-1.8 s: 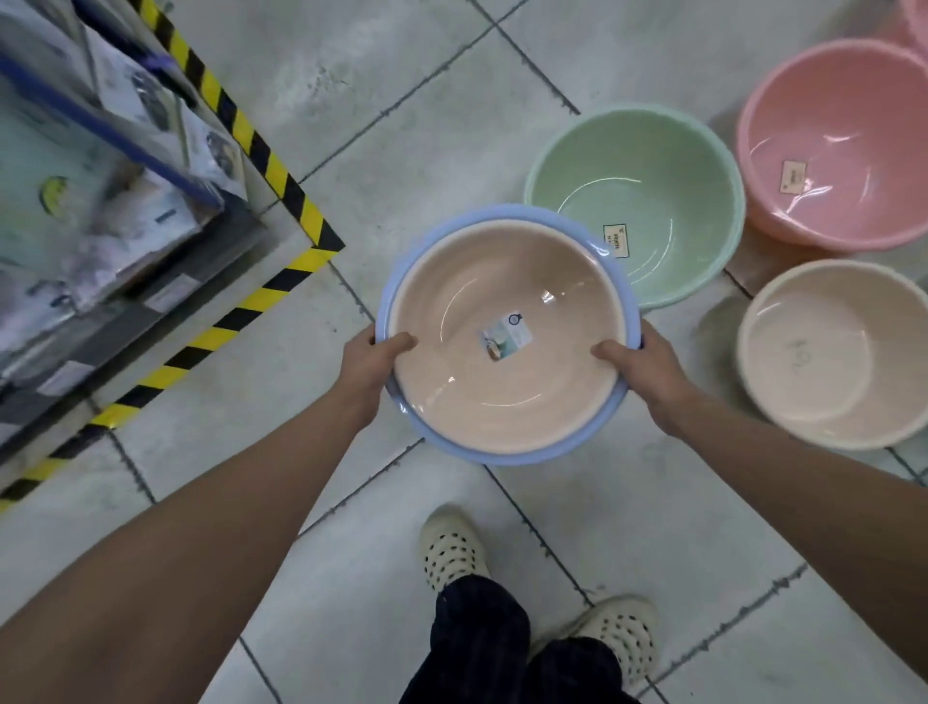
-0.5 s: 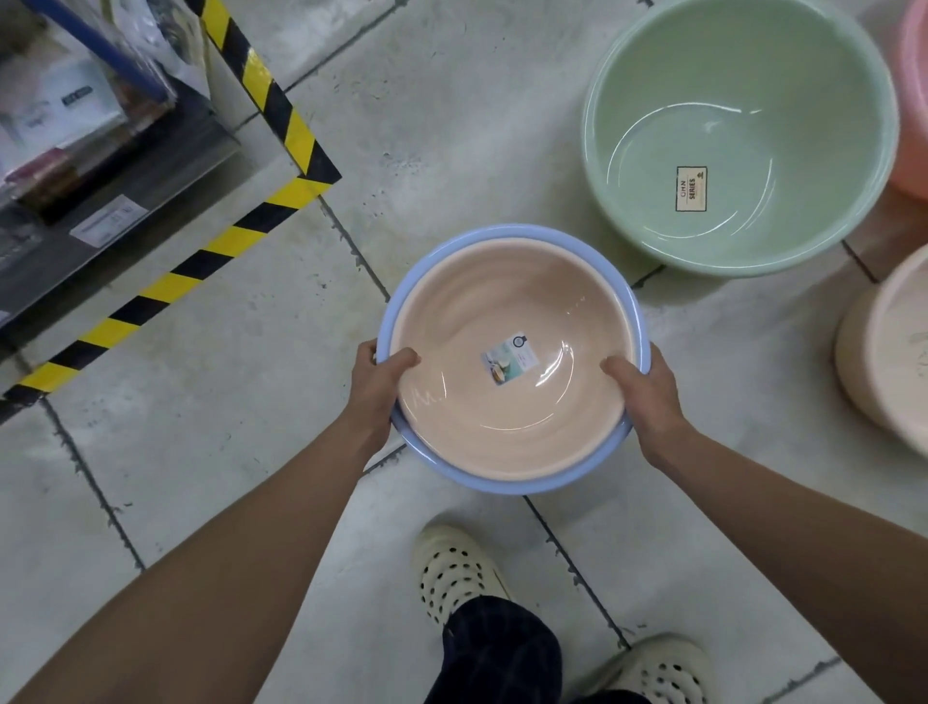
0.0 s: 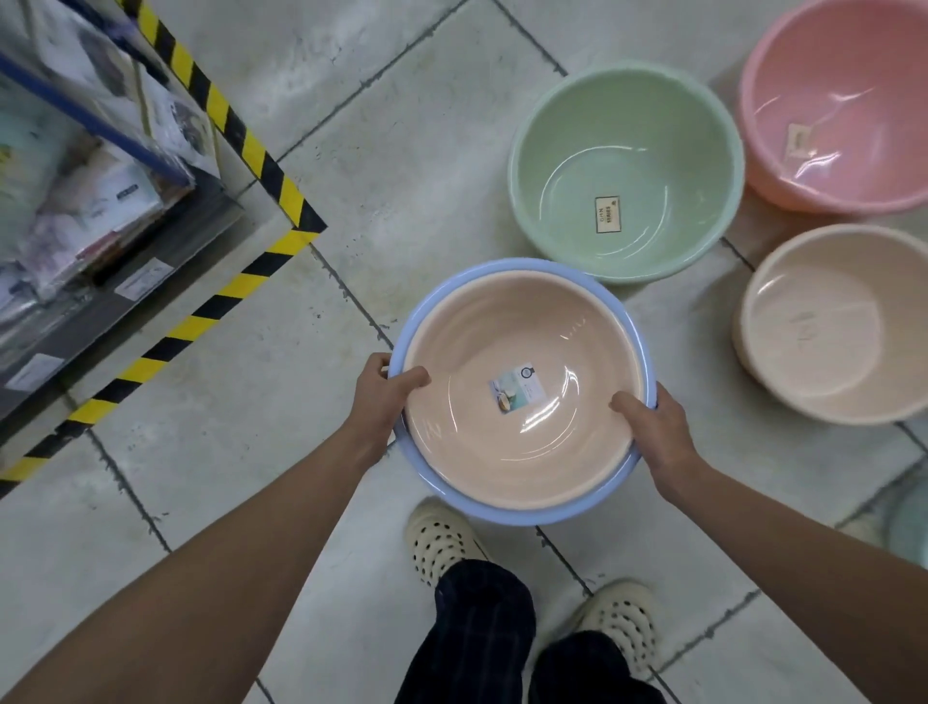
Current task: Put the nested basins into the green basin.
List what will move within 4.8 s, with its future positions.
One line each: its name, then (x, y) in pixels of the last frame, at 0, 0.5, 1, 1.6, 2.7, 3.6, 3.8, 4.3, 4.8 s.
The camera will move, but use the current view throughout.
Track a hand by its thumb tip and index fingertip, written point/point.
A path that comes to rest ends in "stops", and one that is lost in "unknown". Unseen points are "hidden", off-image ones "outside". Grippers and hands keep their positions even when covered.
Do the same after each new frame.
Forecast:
nested beige and blue basins: (522, 392) outside hidden outside outside outside outside outside outside
left hand: (430, 376)/(413, 367) (786, 319)/(709, 289) outside outside outside outside outside outside outside
right hand: (613, 398)/(614, 382) outside unknown

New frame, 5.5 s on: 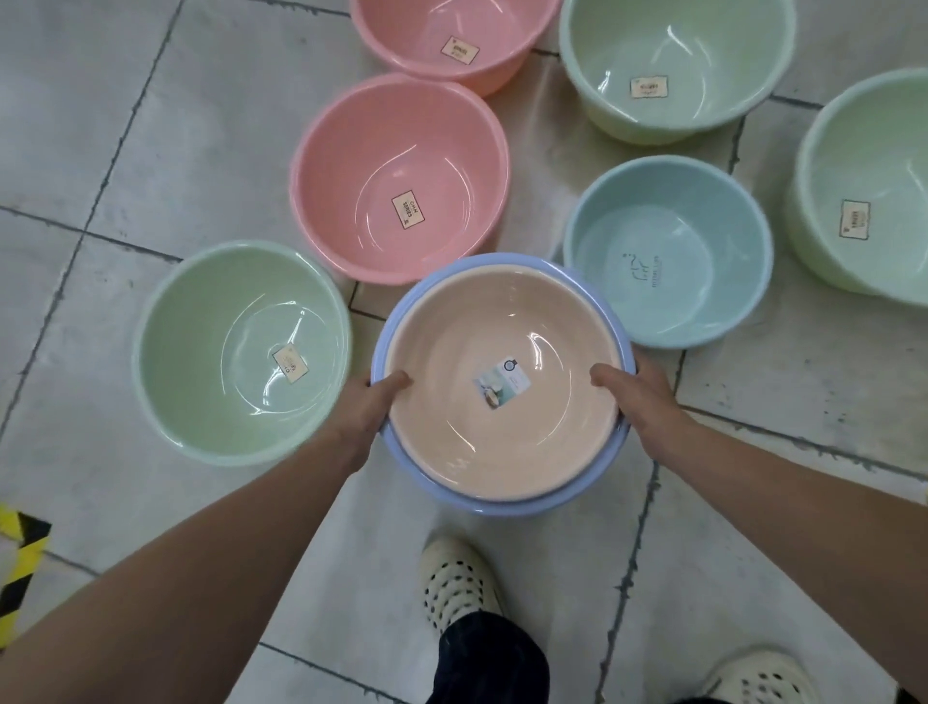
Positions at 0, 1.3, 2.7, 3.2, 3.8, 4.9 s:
nested beige and blue basins: (503, 383) (575, 415) (714, 206) (702, 221) (696, 202) (66, 279)
left hand: (410, 381)/(407, 380) (465, 400)/(449, 393) (629, 198)/(609, 204) (620, 217)/(595, 221) (603, 197)/(572, 206) outside/(2, 430)
right hand: (593, 374)/(592, 360) (690, 408)/(688, 378) (806, 206)/(806, 183) (775, 217)/(783, 190) (790, 198)/(781, 169) (105, 103)/(87, 89)

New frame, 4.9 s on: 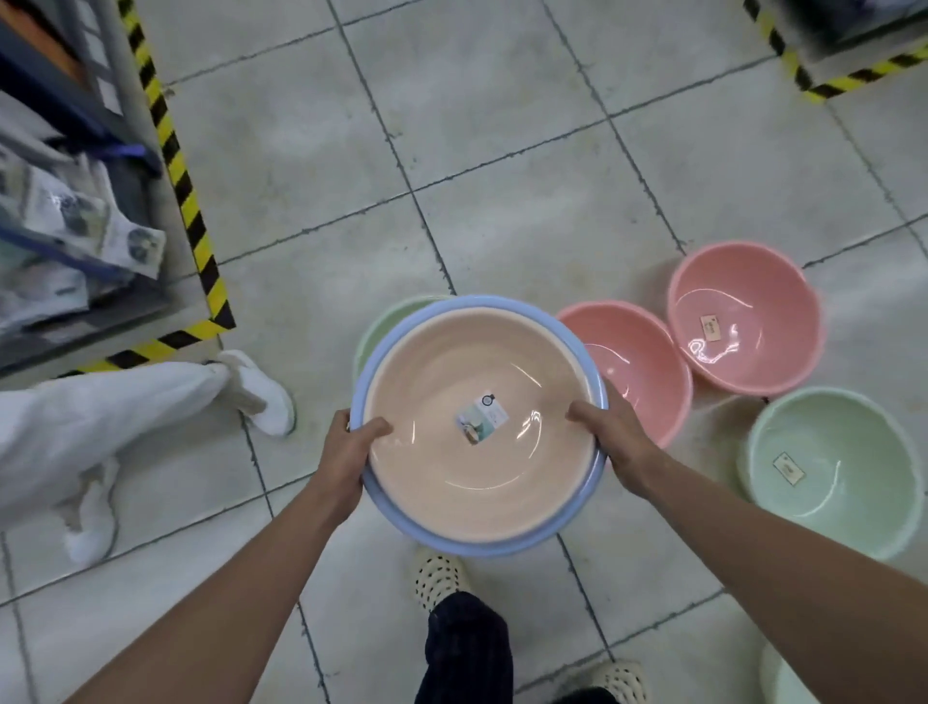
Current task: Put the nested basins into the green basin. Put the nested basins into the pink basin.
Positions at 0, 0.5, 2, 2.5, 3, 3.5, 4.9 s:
nested beige and blue basins: (478, 425) (419, 383) (438, 370) (440, 374) (458, 348) (622, 318) (617, 377)
green basin: (399, 327) (399, 327) (399, 327) (444, 377) (453, 360) hidden (596, 382)
left hand: (393, 427)/(376, 416) (356, 398)/(347, 395) (386, 387)/(383, 384) (391, 386)/(375, 388) (394, 349)/(378, 348) (559, 290)/(536, 286) (573, 341)/(564, 323)
right hand: (570, 416)/(563, 379) (481, 361)/(473, 341) (486, 350)/(484, 336) (489, 355)/(503, 332) (518, 335)/(527, 312) (699, 326)/(707, 310) (663, 416)/(678, 404)

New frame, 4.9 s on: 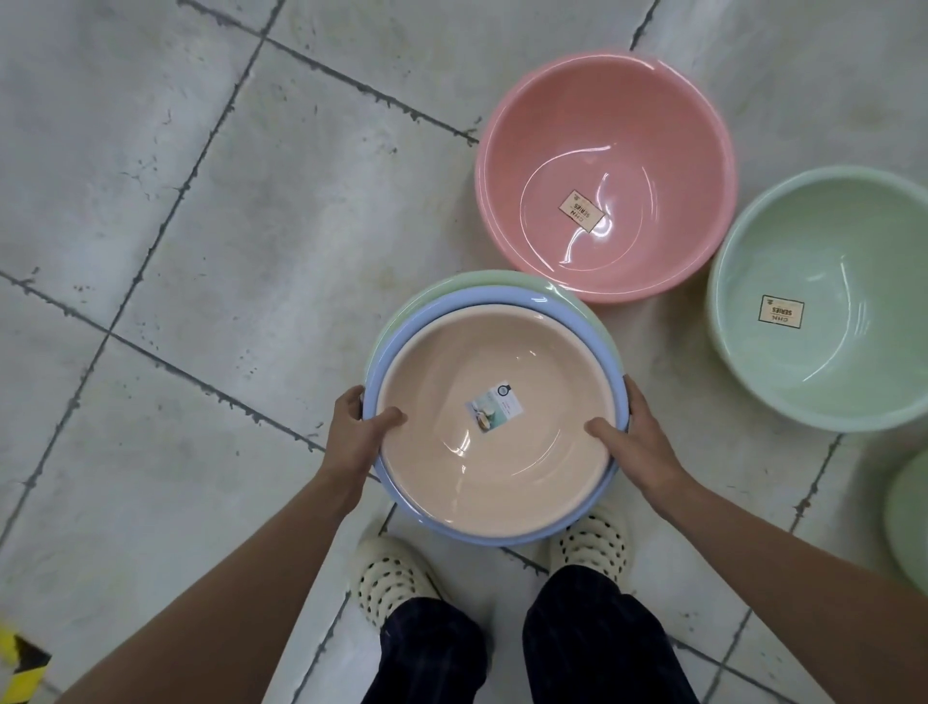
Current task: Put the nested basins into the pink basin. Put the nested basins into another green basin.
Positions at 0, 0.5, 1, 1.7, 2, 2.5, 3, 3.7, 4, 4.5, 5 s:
nested beige and blue basins: (496, 414) (497, 414) (520, 440) (801, 110) (787, 60) (704, 57) (643, 100) (605, 151) (606, 155) (654, 136) outside
green basin: (494, 395) (497, 394) (521, 424) (794, 90) (781, 50) hidden hidden (610, 144) (610, 147) hidden hidden
left hand: (403, 416)/(379, 391) (412, 406)/(385, 381) (406, 414)/(340, 371) outside outside outside outside/(551, 5) (552, 68)/(524, 48) (556, 80)/(536, 53) (626, 16)/(599, 9) outside
right hand: (589, 421)/(598, 385) (578, 414)/(621, 367) (635, 447)/(659, 398) outside outside (859, 90)/(833, 136) (733, 143)/(735, 194) (670, 200)/(706, 220) (671, 190)/(701, 222) (720, 202)/(728, 235) outside

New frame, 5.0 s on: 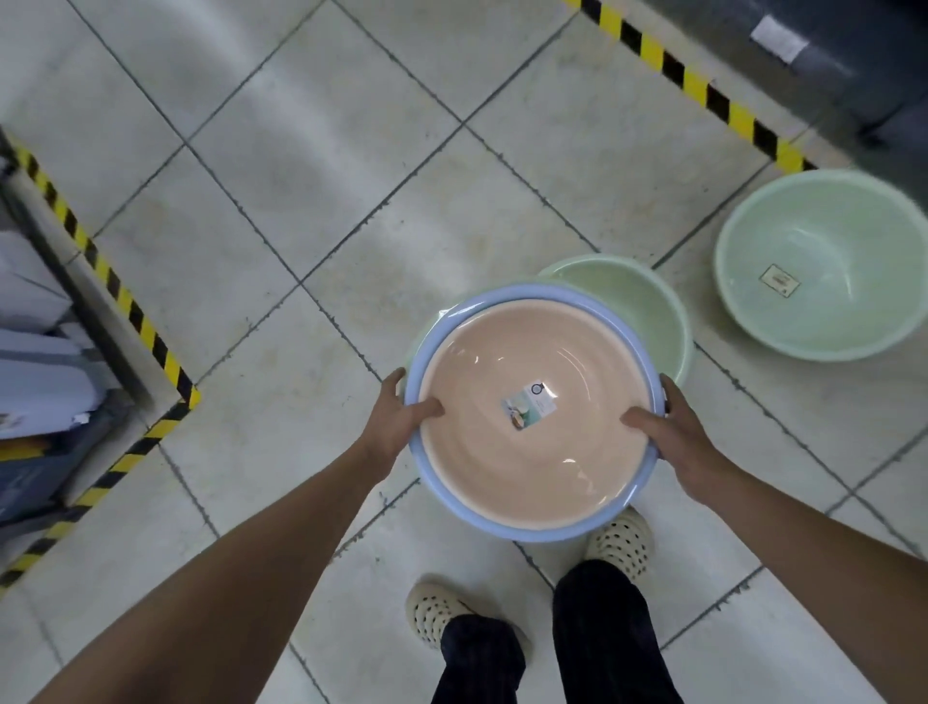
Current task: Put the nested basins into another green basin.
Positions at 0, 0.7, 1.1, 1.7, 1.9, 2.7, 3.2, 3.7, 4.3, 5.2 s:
nested beige and blue basins: (534, 412) (621, 354) (604, 355) (604, 357) (604, 359) (780, 315) outside (894, 241) (848, 262) (837, 267)
left hand: (446, 407)/(408, 369) (555, 332)/(525, 307) (549, 328)/(527, 307) (556, 328)/(522, 297) (562, 332)/(537, 302) (720, 247)/(672, 208) (893, 162)/(825, 143) (859, 180)/(810, 162) (815, 206)/(795, 193) (821, 211)/(787, 185)
right hand: (619, 416)/(636, 379) (695, 369)/(712, 359) (669, 373)/(690, 370) (663, 372)/(690, 371) (666, 374)/(700, 369) (901, 358)/(897, 353) outside outside (918, 302)/(914, 314) (900, 300)/(908, 314)

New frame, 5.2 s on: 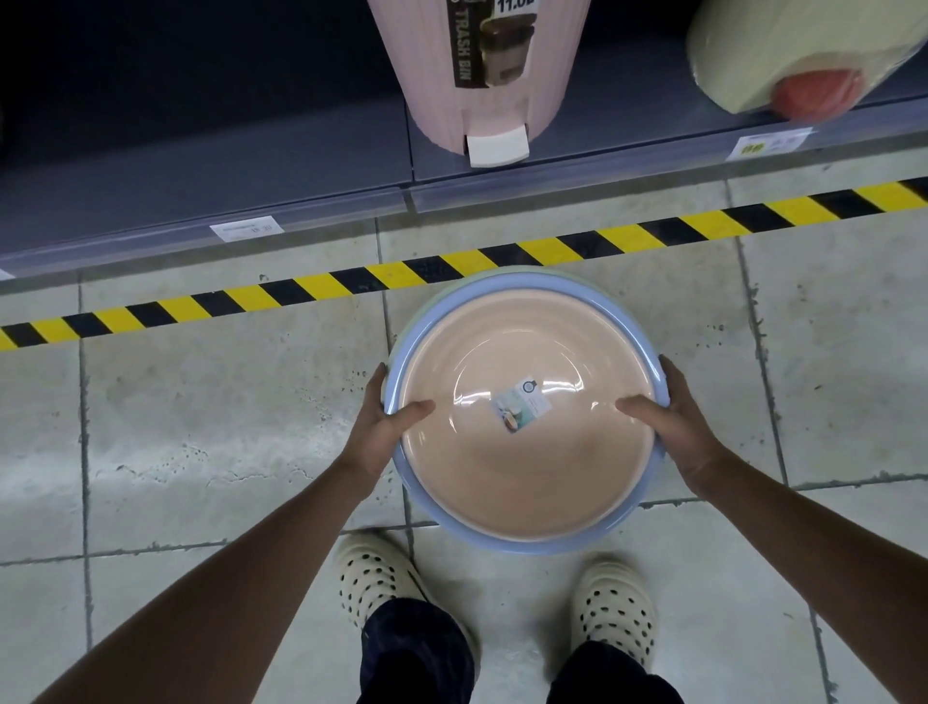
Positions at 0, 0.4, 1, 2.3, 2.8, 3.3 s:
nested beige and blue basins: (525, 412) (506, 431) (66, 545) (64, 162) (64, 55) (83, 11)
green basin: hidden hidden hidden (204, 232) (197, 146) (201, 94)
left hand: (441, 405)/(397, 364) (402, 433)/(379, 391) outside outside outside outside
right hand: (609, 402)/(631, 361) (608, 417)/(628, 366) (212, 410)/(422, 275) (161, 104)/(181, 101) outside/(229, 19) outside

